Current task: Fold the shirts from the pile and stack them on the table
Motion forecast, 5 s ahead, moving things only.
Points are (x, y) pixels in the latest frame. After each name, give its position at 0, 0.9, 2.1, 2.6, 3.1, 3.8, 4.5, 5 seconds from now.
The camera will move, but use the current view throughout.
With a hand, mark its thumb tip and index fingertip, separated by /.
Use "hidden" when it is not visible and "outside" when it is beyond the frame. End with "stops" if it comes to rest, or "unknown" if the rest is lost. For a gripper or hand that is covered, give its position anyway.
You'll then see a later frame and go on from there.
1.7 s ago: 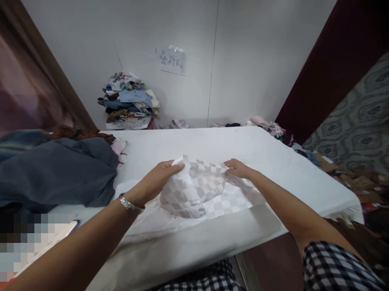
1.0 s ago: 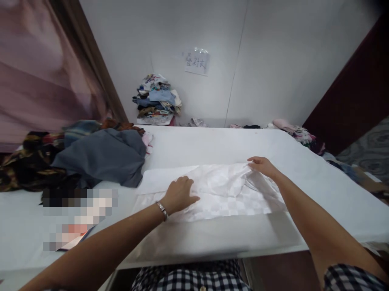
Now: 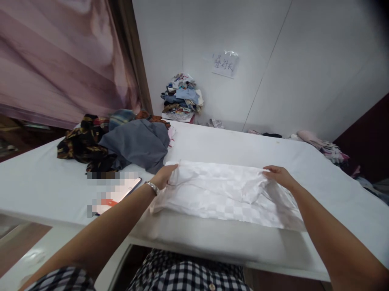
white checkered shirt: (225, 192) (212, 191) (217, 192) (216, 192) (238, 197) (249, 198) (253, 198) (243, 197)
left hand: (182, 162)/(180, 168) (173, 169)/(170, 166) (178, 173)/(176, 169) (176, 175)/(173, 172) (171, 181)/(163, 182) unknown
right hand: (263, 173)/(262, 170) (264, 173)/(264, 167) (245, 179)/(247, 173) (251, 178)/(252, 172) (208, 193)/(209, 182) (211, 188)/(212, 176) (233, 175)/(235, 167) (216, 186)/(220, 174)

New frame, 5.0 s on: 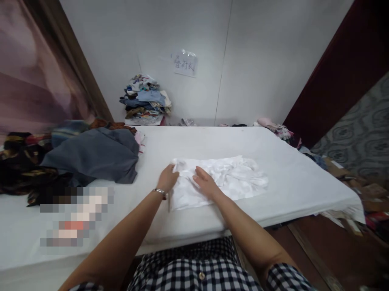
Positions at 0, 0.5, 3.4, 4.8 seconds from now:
white checkered shirt: (218, 181) (197, 182) (206, 185) (207, 184)
left hand: (176, 173)/(177, 167) (157, 172)/(156, 167) (185, 200)/(184, 198) (201, 185)/(202, 176)
right hand: (192, 177)/(195, 166) (179, 177)/(180, 171) (229, 199)/(223, 199) (215, 185)/(215, 175)

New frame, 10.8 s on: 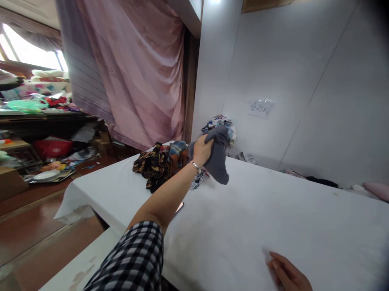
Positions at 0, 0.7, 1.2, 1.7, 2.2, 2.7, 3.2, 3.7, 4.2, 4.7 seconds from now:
gray long-sleeved shirt: (216, 154) (264, 230) (271, 225) (331, 216) (258, 230) (261, 228) (262, 217) (269, 218) (281, 220) (273, 222)
left hand: (211, 141)/(212, 138) (256, 215)/(254, 202) (246, 224)/(253, 218) (285, 150)/(287, 154) (243, 180)/(240, 179) (261, 242)/(254, 238) unknown
right hand: (272, 264)/(271, 257) (293, 256)/(288, 239) (328, 270)/(317, 234) unknown

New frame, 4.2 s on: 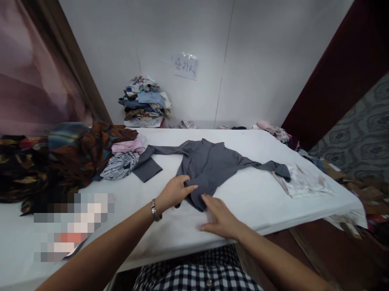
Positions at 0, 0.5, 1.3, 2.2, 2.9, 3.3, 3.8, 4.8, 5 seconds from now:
gray long-sleeved shirt: (207, 168) (203, 172) (203, 178) (206, 178) (204, 165) (197, 184) (197, 187) (198, 192) (200, 188)
left hand: (196, 186)/(189, 189) (179, 213)/(179, 196) (166, 188)/(161, 196) (172, 178)/(174, 179) (175, 169)/(171, 167) (161, 184)/(160, 184) (151, 194)/(149, 186) (168, 159)/(163, 158) (185, 152)/(180, 151)
right hand: (204, 222)/(204, 194) (226, 200)/(222, 203) (237, 220)/(231, 211) (242, 192)/(236, 186) (242, 181)/(242, 179) (234, 196)/(230, 194) (254, 163)/(252, 162) (223, 149)/(226, 146) (225, 149)/(224, 148)

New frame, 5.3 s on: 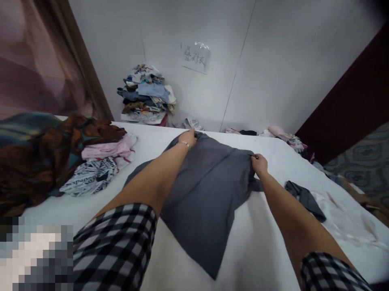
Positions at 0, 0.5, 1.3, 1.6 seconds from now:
gray long-sleeved shirt: (207, 190) (204, 188) (195, 201) (195, 209)
left hand: (197, 140)/(193, 133) (221, 280)/(217, 243) unknown
right hand: (251, 156)/(252, 155) (277, 197)/(274, 187) (316, 236)/(309, 224) (309, 197)/(301, 185)

